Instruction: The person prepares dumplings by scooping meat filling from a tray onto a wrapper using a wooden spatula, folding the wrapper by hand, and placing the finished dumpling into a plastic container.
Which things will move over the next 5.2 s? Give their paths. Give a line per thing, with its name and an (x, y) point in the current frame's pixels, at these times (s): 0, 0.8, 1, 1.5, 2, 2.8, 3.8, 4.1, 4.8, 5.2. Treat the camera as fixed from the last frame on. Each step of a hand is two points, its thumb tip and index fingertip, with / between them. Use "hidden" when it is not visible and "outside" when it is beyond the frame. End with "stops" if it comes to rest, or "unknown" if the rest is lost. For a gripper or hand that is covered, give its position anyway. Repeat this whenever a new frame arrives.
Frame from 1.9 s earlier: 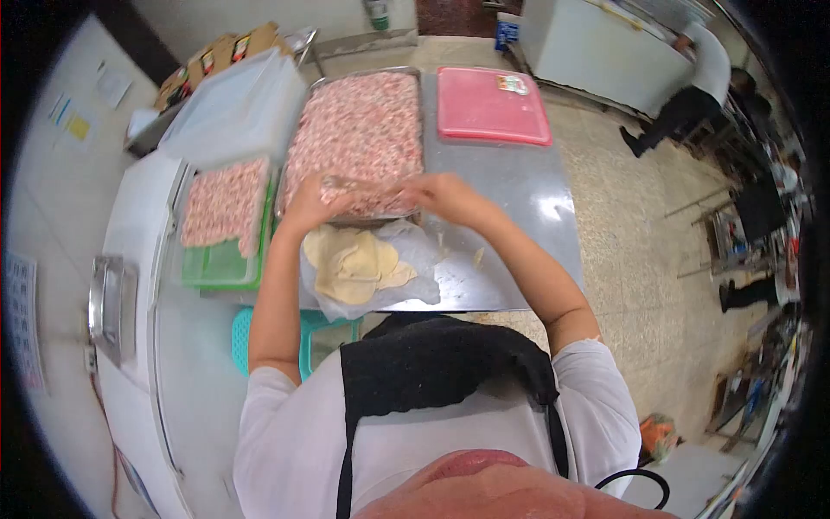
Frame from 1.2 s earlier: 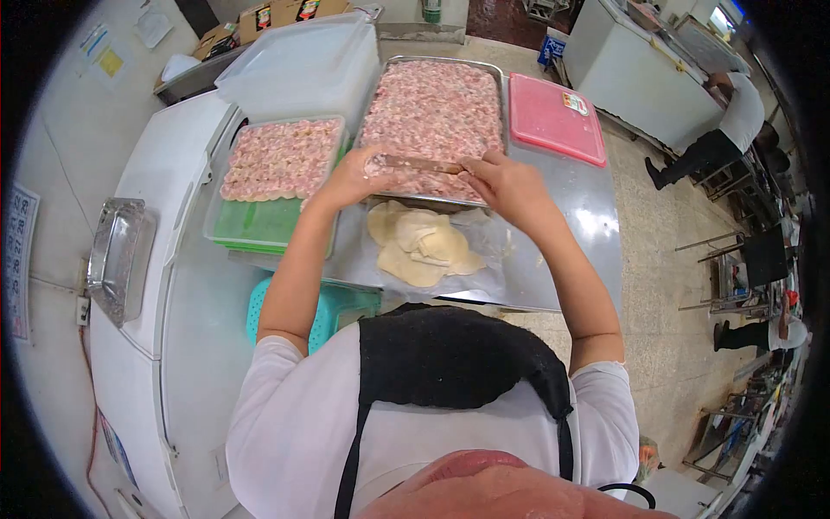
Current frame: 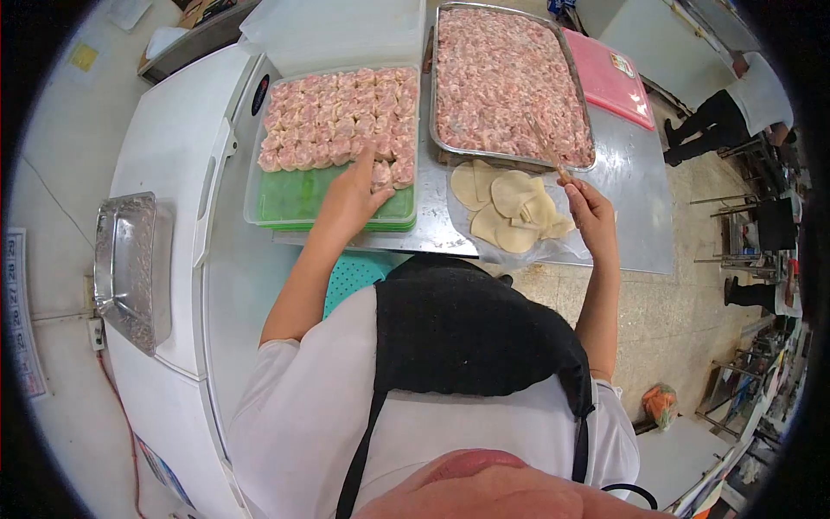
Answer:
wooden spatula: (549, 151) (593, 153) (598, 159) (581, 162) (602, 123) (585, 88) (578, 98) (589, 100) (568, 147) (573, 81)
meat-filled dumpling: (381, 174) (407, 168) (407, 168) (407, 168) (386, 171) (383, 195) (402, 183) stops
left hand: (389, 187)/(377, 140) (555, 219)/(560, 201) (547, 211)/(550, 196) (417, 185)/(381, 157) (396, 173)/(361, 137) (393, 201)/(370, 156) (405, 160)/(400, 115) (426, 136)/(423, 107) (513, 177)/(504, 173) (516, 182)/(511, 177)
right hand: (569, 183)/(561, 181) (607, 149)/(616, 148) (610, 158)/(617, 161) (601, 156)/(605, 169) (614, 123)/(613, 144) (601, 95)/(594, 112) (605, 112)/(600, 129) (607, 104)/(606, 109) (584, 146)/(581, 154) (602, 94)/(602, 91)

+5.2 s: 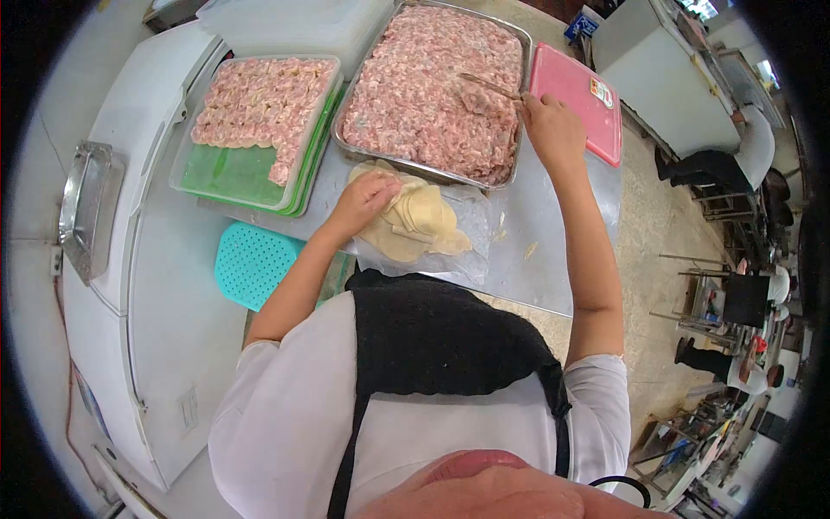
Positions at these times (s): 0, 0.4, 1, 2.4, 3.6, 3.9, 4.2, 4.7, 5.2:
wooden spatula: (493, 87) (388, 116) (403, 147) (465, 135) (395, 191) (442, 333) (410, 431) (368, 481) (498, 419)
dumpling wrapper / meat dumpling: (385, 182) (364, 172) (367, 184) (392, 104) (358, 139) (380, 296) (361, 437) (283, 467) (211, 474)
left hand: (397, 188)/(396, 182) (344, 160)/(355, 156) (362, 179)/(368, 178) (374, 81)/(386, 77) (317, 98)/(372, 105) (354, 277)/(382, 254) (388, 450)/(355, 396) (307, 476)/(292, 466) (229, 480)/(221, 476)
right hand: (525, 105)/(530, 103) (412, 117)/(424, 118) (414, 141)/(422, 148) (463, 154)/(456, 171) (438, 232)/(451, 218) (474, 379)/(479, 354) (440, 455)/(444, 436) (388, 497)/(382, 478) (486, 427)/(490, 408)

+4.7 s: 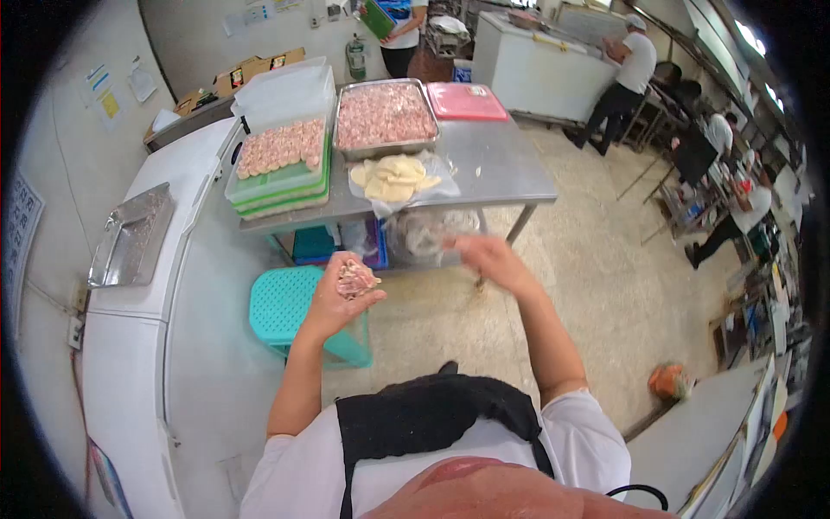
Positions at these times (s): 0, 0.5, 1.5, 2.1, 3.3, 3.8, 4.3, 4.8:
wooden spatula: (436, 243) (498, 186) (544, 187) (529, 179) (322, 387) (344, 400) (392, 373) (407, 374)
dumpling wrapper / meat dumpling: (354, 279) (259, 404) (364, 438) (372, 452) (273, 441) (318, 411) (359, 389) (373, 388)
left hand: (381, 292)/(363, 260) (284, 405)/(273, 397) (398, 446)/(378, 426) (400, 454)/(386, 442) (304, 461)/(281, 415) (348, 418)/(336, 401) (387, 393)/(369, 379) (403, 391)/(386, 378)
right hand: (460, 243)/(447, 241) (499, 201)/(492, 193) (551, 201)/(546, 194) (533, 193)/(527, 187) (367, 403)/(366, 390) (387, 402)/(377, 384) (434, 370)/(427, 354) (452, 371)/(443, 354)

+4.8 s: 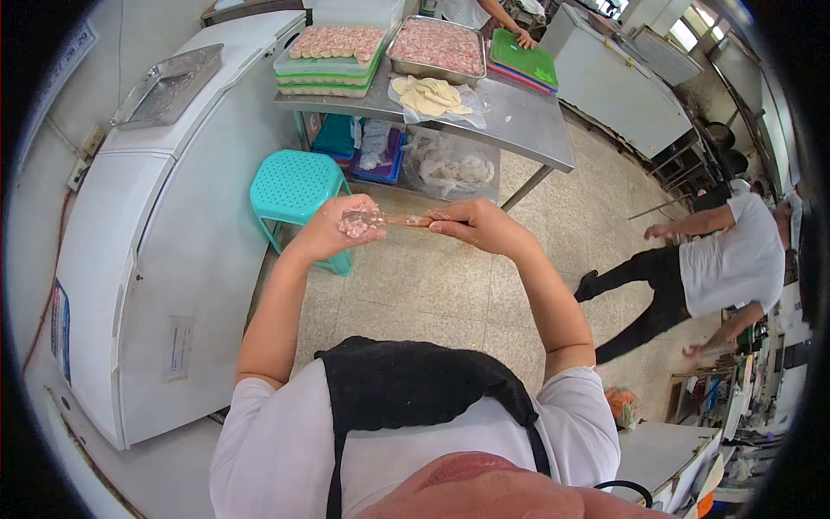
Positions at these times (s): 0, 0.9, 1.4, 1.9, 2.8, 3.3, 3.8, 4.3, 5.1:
wooden spatula: (393, 219) (463, 198) (428, 115) (453, 46) (468, 45) (453, 39) (421, 28) (443, 51) (451, 50)
dumpling wrapper / meat dumpling: (357, 222) (429, 192) (405, 112) (421, 59) (442, 47) (433, 41) (360, 32) (356, 51) (357, 52)
left hand: (383, 234)/(372, 217) (449, 208)/(441, 186) (419, 119)/(414, 107) (438, 61)/(432, 61) (455, 50)/(448, 46) (447, 44)/(445, 38) (364, 34)/(363, 26) (357, 53)/(356, 36) (350, 48)/(355, 35)
right hand: (436, 226)/(431, 214) (497, 211)/(492, 204) (456, 123)/(454, 122) (476, 58)/(477, 54) (486, 51)/(482, 51) (475, 44)/(470, 44) (438, 35)/(437, 36) (448, 59)/(446, 62) (457, 61)/(454, 63)

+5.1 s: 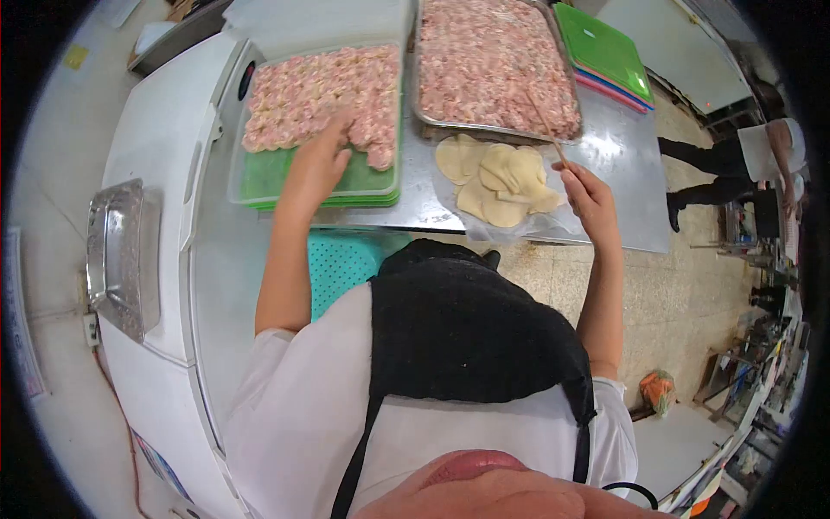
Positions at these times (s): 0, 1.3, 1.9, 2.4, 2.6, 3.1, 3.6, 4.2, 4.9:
wooden spatula: (549, 130) (567, 134) (559, 132) (530, 85) (539, 82) (533, 77) (571, 80) (601, 116) (580, 112)
dumpling wrapper / meat dumpling: hidden (570, 161) (518, 128) (515, 63) (499, 76) (493, 60) (542, 71) (573, 107) (544, 106)
left hand: (347, 147)/(344, 109) (570, 150)/(571, 151) (508, 108)/(512, 99) (479, 35)/(503, 33) (456, 34)/(495, 34) (446, 22)/(489, 24) (564, 87)/(532, 43) (593, 124)/(581, 94) (556, 116)/(556, 101)
right hand: (565, 170)/(554, 160) (587, 134)/(590, 140) (580, 131)/(587, 140) (547, 97)/(539, 91) (572, 104)/(567, 93) (581, 102)/(575, 89) (600, 104)/(587, 101) (629, 131)/(616, 118) (606, 133)/(594, 119)

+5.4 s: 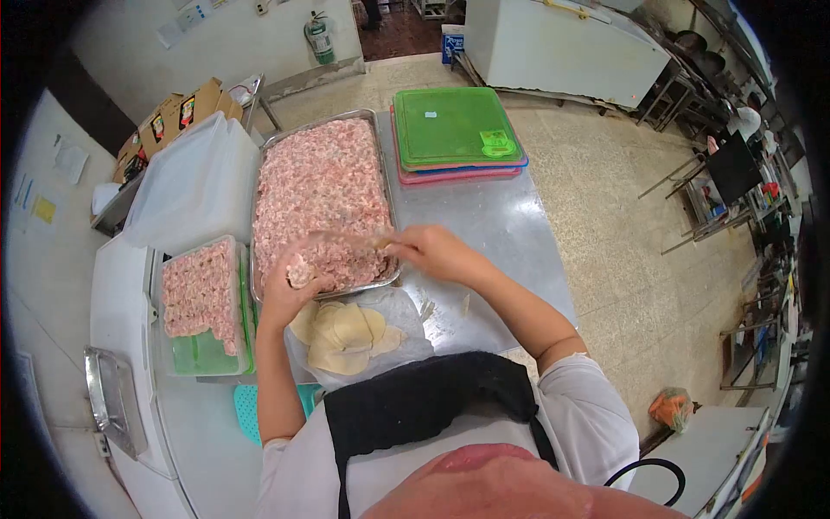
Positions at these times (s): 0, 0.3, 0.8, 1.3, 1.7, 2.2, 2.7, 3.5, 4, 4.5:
wooden spatula: (354, 239) (333, 258) (295, 300) (221, 359) (294, 357) (349, 341) (367, 280) (379, 276) (390, 267) (367, 281)
dumpling wrapper / meat dumpling: (300, 271) (306, 270) (272, 294) (216, 352) (191, 346) (229, 360) (235, 363) stops
left hand: (321, 267)/(305, 246) (323, 270)/(311, 255) (292, 305)/(283, 280) (231, 371)/(219, 342) (198, 362)/(189, 339) (222, 368)/(216, 329) (226, 361)/(210, 332) (351, 328)/(347, 319) (306, 335)/(303, 323) (266, 308)/(268, 303)
right hand: (392, 250)/(385, 242) (374, 268)/(368, 255) (334, 312)/(332, 300) (250, 376)/(250, 359) (314, 383)/(316, 369) (364, 376)/(366, 364) (393, 311)/(395, 314) (401, 272)/(407, 272) (402, 261)/(418, 257) (380, 276)/(397, 283)

